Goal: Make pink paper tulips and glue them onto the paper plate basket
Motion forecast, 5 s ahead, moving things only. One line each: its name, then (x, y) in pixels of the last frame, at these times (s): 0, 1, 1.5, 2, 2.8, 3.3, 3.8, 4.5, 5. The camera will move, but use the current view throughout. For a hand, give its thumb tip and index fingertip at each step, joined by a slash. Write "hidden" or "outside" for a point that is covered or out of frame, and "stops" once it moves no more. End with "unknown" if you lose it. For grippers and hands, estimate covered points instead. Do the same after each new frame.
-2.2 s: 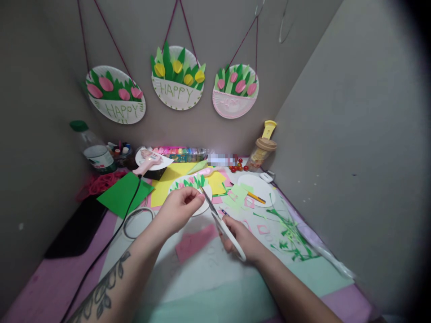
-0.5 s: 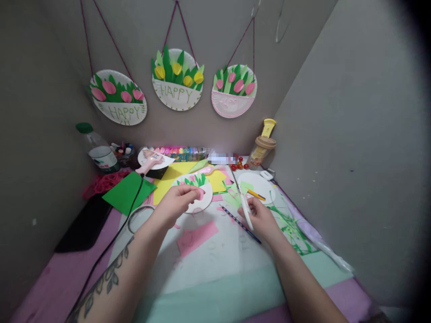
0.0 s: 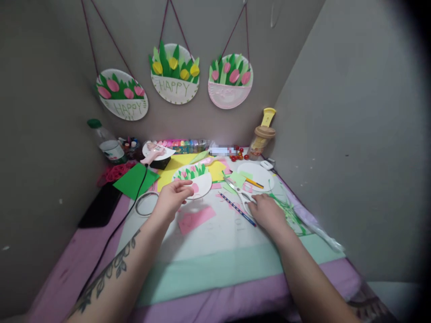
small pink paper tulip cutout: (195, 188) (183, 208) (183, 208) (183, 205) (185, 202) stops
left hand: (195, 191)/(192, 184) (175, 207)/(178, 209) (176, 206)/(180, 208) (179, 204)/(181, 202) (180, 200)/(183, 201) (181, 201)/(183, 199) (181, 201)/(182, 197) (182, 201)/(184, 204) (184, 201)/(187, 197)
right hand: (251, 202)/(253, 201) (190, 206)/(189, 209) (189, 204)/(188, 205) (186, 207)/(187, 210) (186, 202)/(190, 198) (187, 202)/(190, 199) (187, 200)/(190, 201) stops

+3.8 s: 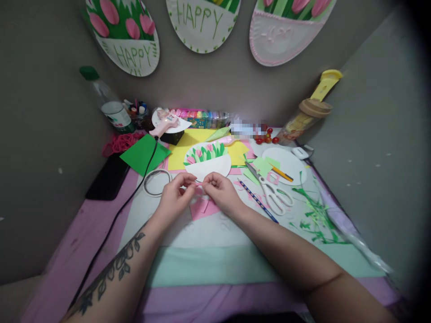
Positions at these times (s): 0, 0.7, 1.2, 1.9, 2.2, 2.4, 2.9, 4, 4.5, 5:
white-handled scissors: (266, 187) (266, 187) (266, 187) (266, 187) (266, 187) (266, 187) (265, 186) (227, 210) stops
small pink paper tulip cutout: (199, 186) (200, 186) (200, 186) (201, 190) (201, 190) (199, 191) (193, 186) (205, 176) (209, 179) (210, 179)
left hand: (195, 185)/(196, 180) (197, 186)/(198, 189) (199, 187)/(202, 182) (200, 192)/(200, 194) (200, 193)/(200, 196) (198, 191)/(198, 194) (191, 187)/(193, 190) (202, 177)/(204, 183) (209, 181)/(210, 187) (209, 178)/(209, 183)
right hand: (202, 186)/(205, 186) (202, 185)/(203, 188) (200, 186)/(204, 190) (203, 189)/(203, 191) (200, 189)/(202, 191) (205, 182)/(204, 184) (271, 197)/(277, 197) (217, 234)/(220, 220) (215, 235)/(219, 224) (218, 230)/(223, 223)

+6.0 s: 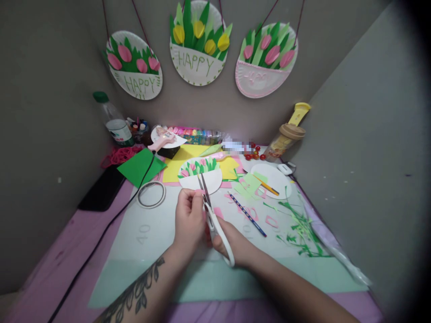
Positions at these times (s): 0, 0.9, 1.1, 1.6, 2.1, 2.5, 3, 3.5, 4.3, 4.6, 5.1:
white-handled scissors: (214, 220) (214, 219) (214, 219) (215, 219) (215, 219) (216, 219) (218, 219) (220, 219) (223, 219) stops
small pink paper tulip cutout: (201, 193) (201, 193) (201, 193) (201, 193) (202, 194) (203, 193) (204, 195) (206, 194) (208, 196) (208, 198) (209, 200)
left hand: (200, 193)/(199, 200) (200, 193)/(199, 201) (201, 193)/(200, 200) (200, 192)/(201, 198) (201, 192)/(201, 199) (201, 191)/(201, 198) (203, 192)/(202, 199) (205, 192)/(203, 199) (208, 194)/(206, 201) (209, 195)/(205, 202) (211, 199)/(206, 206)
right hand: (206, 242)/(208, 233) (209, 243)/(208, 233) (208, 242)/(208, 233) (213, 243)/(211, 234) (210, 242)/(212, 233) (215, 242)/(215, 236) (217, 243)/(217, 236) (218, 241)/(219, 236) (225, 244)/(222, 236) (231, 245)/(226, 237) (231, 248)/(225, 237)

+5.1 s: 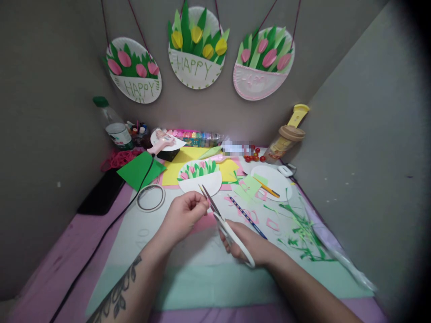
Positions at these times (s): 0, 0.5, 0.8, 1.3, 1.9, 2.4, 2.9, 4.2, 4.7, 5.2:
white-handled scissors: (223, 223) (223, 223) (223, 224) (224, 225) (253, 184) (250, 192) (252, 196) stops
small pink paper tulip cutout: (208, 204) (208, 205) (208, 205) (205, 209) (207, 204) (210, 201) (199, 198) (188, 205) stops
left hand: (210, 202)/(205, 209) (209, 204)/(206, 210) (208, 207)/(204, 214) (205, 211)/(200, 219) (207, 206)/(205, 210) (211, 202)/(209, 206) (199, 198)/(198, 201) (185, 203)/(186, 208) (189, 204)/(188, 210) (191, 207)/(190, 213)
right hand: (231, 252)/(225, 241) (228, 251)/(226, 242) (235, 253)/(228, 243) (237, 252)/(232, 244) (256, 200)/(258, 202) (259, 200)/(260, 200) (198, 200)/(203, 204) (193, 209)/(192, 211) (194, 207)/(194, 209) (193, 204)/(194, 206)

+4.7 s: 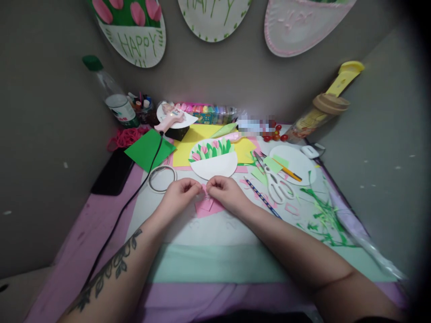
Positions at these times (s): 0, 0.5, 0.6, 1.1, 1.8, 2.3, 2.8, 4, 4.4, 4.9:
left hand: (203, 187)/(202, 193) (206, 190)/(205, 196) (205, 191)/(204, 196) (203, 192)/(203, 195) (199, 187)/(201, 191) (199, 187)/(200, 191) (200, 188)/(199, 192) (195, 185)/(193, 189) (197, 190)/(203, 186) (195, 189)/(200, 187)
right hand: (208, 190)/(208, 192) (208, 187)/(208, 188) (208, 186)/(207, 183) (209, 188)/(208, 190) (209, 189)/(205, 190) (213, 191)/(203, 191) (213, 192)/(204, 194) (212, 197)/(207, 199) stops

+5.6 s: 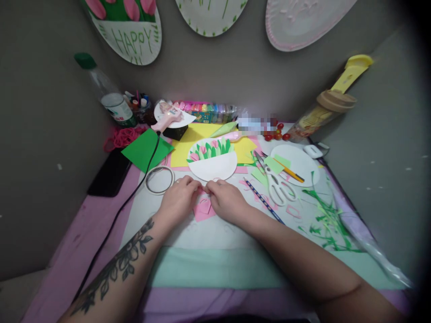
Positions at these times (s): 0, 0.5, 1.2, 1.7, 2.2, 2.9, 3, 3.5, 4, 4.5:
left hand: (198, 190)/(201, 188) (197, 186)/(198, 190) (206, 194)/(202, 189) (201, 190)/(201, 194) (198, 188)/(197, 193) (196, 187)/(197, 192) (197, 188)/(197, 192) stops
right hand: (215, 194)/(206, 191) (214, 193)/(206, 192) (208, 188)/(207, 191) (206, 194)/(205, 198) (211, 192)/(202, 193) (210, 197)/(202, 200) (210, 197)/(202, 200) (209, 197)/(203, 200) (210, 198)/(203, 200) (214, 197)/(206, 199)

